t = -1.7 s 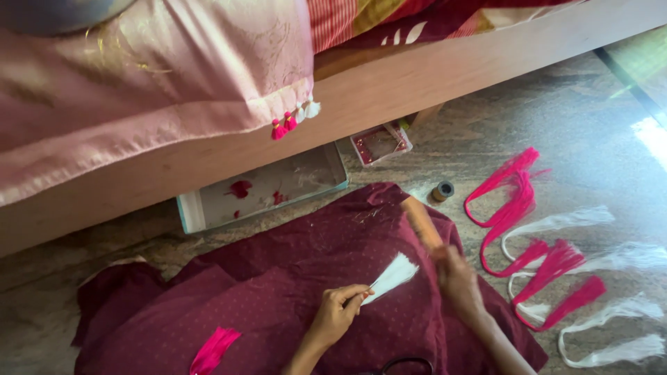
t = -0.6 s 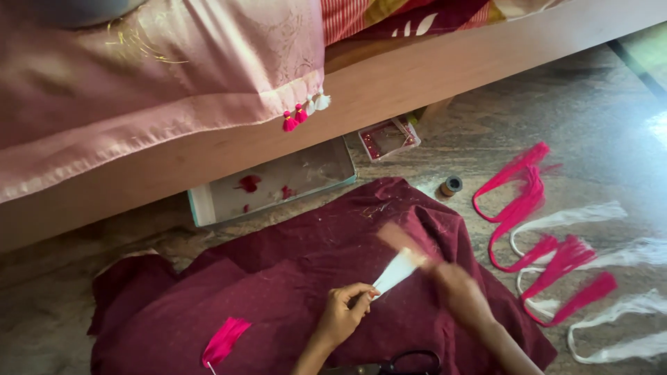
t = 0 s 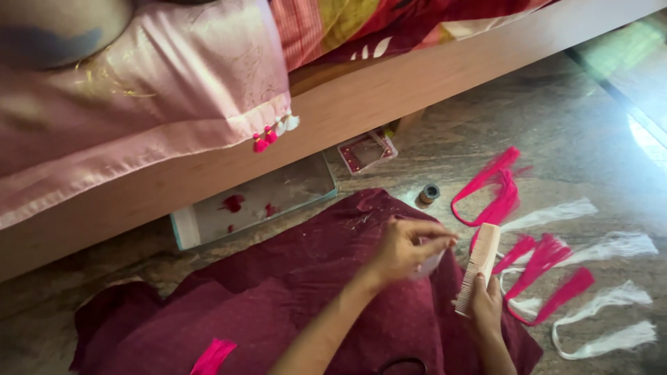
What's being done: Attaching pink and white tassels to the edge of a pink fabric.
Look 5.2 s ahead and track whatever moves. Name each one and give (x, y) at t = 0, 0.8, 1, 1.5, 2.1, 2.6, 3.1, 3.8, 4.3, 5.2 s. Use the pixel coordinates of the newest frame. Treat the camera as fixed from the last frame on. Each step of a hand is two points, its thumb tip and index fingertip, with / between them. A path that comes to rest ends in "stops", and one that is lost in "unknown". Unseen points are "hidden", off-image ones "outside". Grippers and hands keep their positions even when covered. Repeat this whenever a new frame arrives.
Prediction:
peach plastic comb: (478, 269) (414, 261) (433, 263) (398, 272) (402, 254) (398, 275) (313, 352) stops
white tassel thread bundle: (429, 261) (393, 273) (394, 270) (388, 277) (380, 274) (331, 299) (312, 246) (286, 208) (291, 208) (284, 199)
left hand: (447, 243)/(452, 238) (370, 281)/(374, 283) (369, 284)/(373, 284) (360, 286)/(366, 285) (351, 296)/(358, 291) (301, 285)/(309, 280) (308, 227)/(309, 221) (268, 164)/(276, 170) (265, 167)/(283, 174) (277, 166)/(281, 167)
right hand: (480, 274)/(476, 272) (426, 285)/(425, 281) (435, 279)/(432, 277) (427, 290)/(424, 279) (432, 282)/(425, 272) (420, 292)/(422, 292) (308, 228)/(305, 217) (290, 179)/(285, 176) (287, 181)/(282, 170) (283, 168)/(330, 106)

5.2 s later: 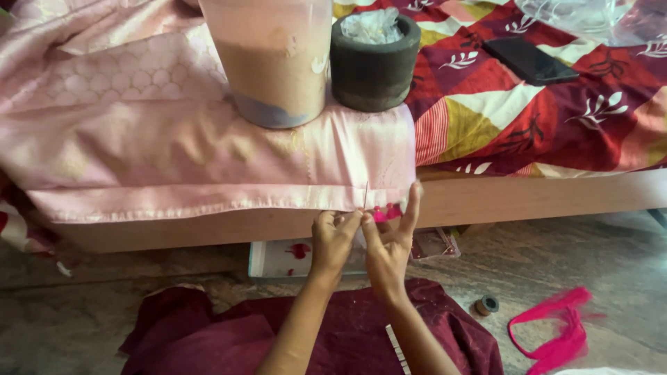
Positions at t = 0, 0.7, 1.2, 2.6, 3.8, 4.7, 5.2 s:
white tassel thread bundle: (360, 242) (359, 250) (364, 247) (367, 238) (373, 231) (391, 184) (393, 183)
left hand: (359, 214)/(361, 215) (354, 194)/(366, 204) (360, 205)/(367, 218) (368, 210)/(384, 207) (366, 209)/(385, 211) (373, 214)/(388, 213) (375, 220)/(369, 208)
right hand: (369, 219)/(417, 184) (356, 223)/(356, 215) (371, 220)/(367, 219) (386, 183)/(383, 180) (402, 171)/(400, 172) (432, 112)/(437, 109) (440, 112)/(441, 110)

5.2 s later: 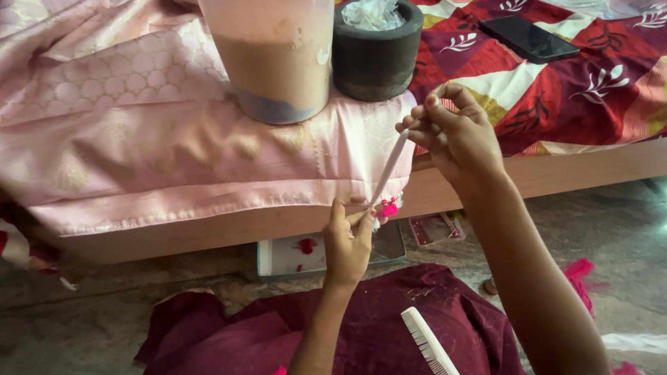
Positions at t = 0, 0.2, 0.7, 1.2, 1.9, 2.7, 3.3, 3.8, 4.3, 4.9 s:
peach plastic comb: (430, 344) (430, 344) (430, 344) (430, 344) (430, 344) (430, 344) (428, 284) (441, 200) (441, 205) (437, 228)
white tassel thread bundle: (388, 173) (383, 200) (378, 242) (367, 224) (363, 230) (374, 221) (368, 224) (366, 231) (369, 220) (369, 222)
left hand: (372, 211)/(365, 199) (370, 209)/(362, 212) (374, 213)/(366, 222) (365, 215)/(354, 222) (370, 202)/(376, 213) (369, 196)/(377, 205) (366, 195)/(371, 205) stops
right hand: (432, 98)/(433, 96) (441, 147)/(441, 145) (396, 293)/(383, 283) (373, 206)/(364, 211) (374, 213)/(366, 209) (381, 230)/(373, 229) (428, 293)/(423, 290) (403, 223)/(383, 206) (409, 226)/(392, 208) (414, 235)/(404, 224)

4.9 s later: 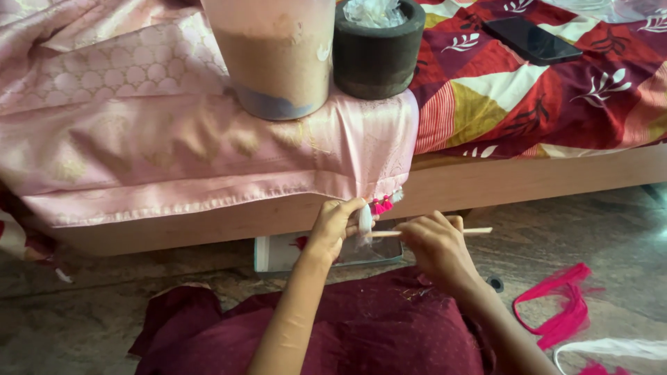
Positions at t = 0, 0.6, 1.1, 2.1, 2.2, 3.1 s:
peach plastic comb: (429, 232) (446, 247) (418, 335) (347, 360) stops
white tassel thread bundle: (365, 223) (366, 226) (370, 226) (374, 237) stops
left hand: (361, 199)/(368, 207) (366, 208)/(366, 225) (369, 215)/(377, 222) (373, 213)/(380, 221) (373, 213)/(380, 221) (379, 219)/(383, 225)
right hand: (410, 238)/(400, 226) (402, 225)/(392, 226) (396, 297)/(394, 292) (378, 223)/(367, 225) (378, 222)/(366, 226) (351, 134)/(346, 124)

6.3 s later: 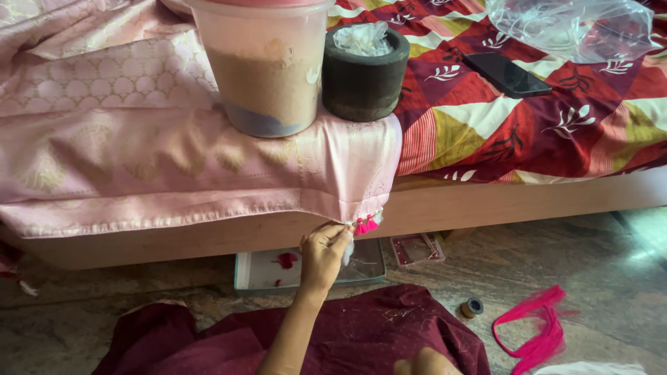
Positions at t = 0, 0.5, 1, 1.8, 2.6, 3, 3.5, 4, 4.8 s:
left hand: (351, 228)/(356, 235) (353, 228)/(356, 241) (348, 227)/(351, 232) (347, 238)/(352, 252) (355, 242)/(354, 240) (350, 241)/(357, 240) (346, 240)/(350, 238) stops

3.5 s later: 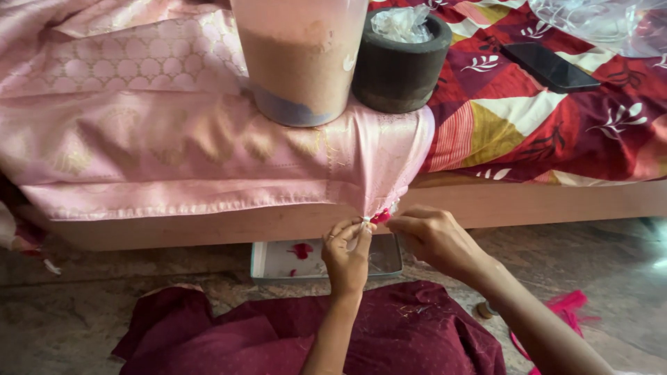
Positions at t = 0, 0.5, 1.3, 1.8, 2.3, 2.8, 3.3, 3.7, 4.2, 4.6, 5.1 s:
white tassel thread bundle: (364, 229) (365, 233) (369, 228) (365, 239) (369, 234) (371, 244) (365, 240) (366, 233) (371, 227) stops
thin gold thread: (380, 222) (380, 223) (380, 224) (379, 218) (377, 211) (380, 225) (386, 231) (389, 236) (412, 252) (379, 250) (380, 224)
right hand: (398, 232)/(388, 223) (355, 207)/(358, 206) (396, 233)/(390, 223) (357, 208)/(360, 205) (386, 209)/(380, 204) (390, 229)/(385, 218) (401, 241)/(394, 240) (404, 250)/(398, 249) (443, 265)/(438, 264) (387, 267)/(385, 259) (392, 226)/(375, 224)

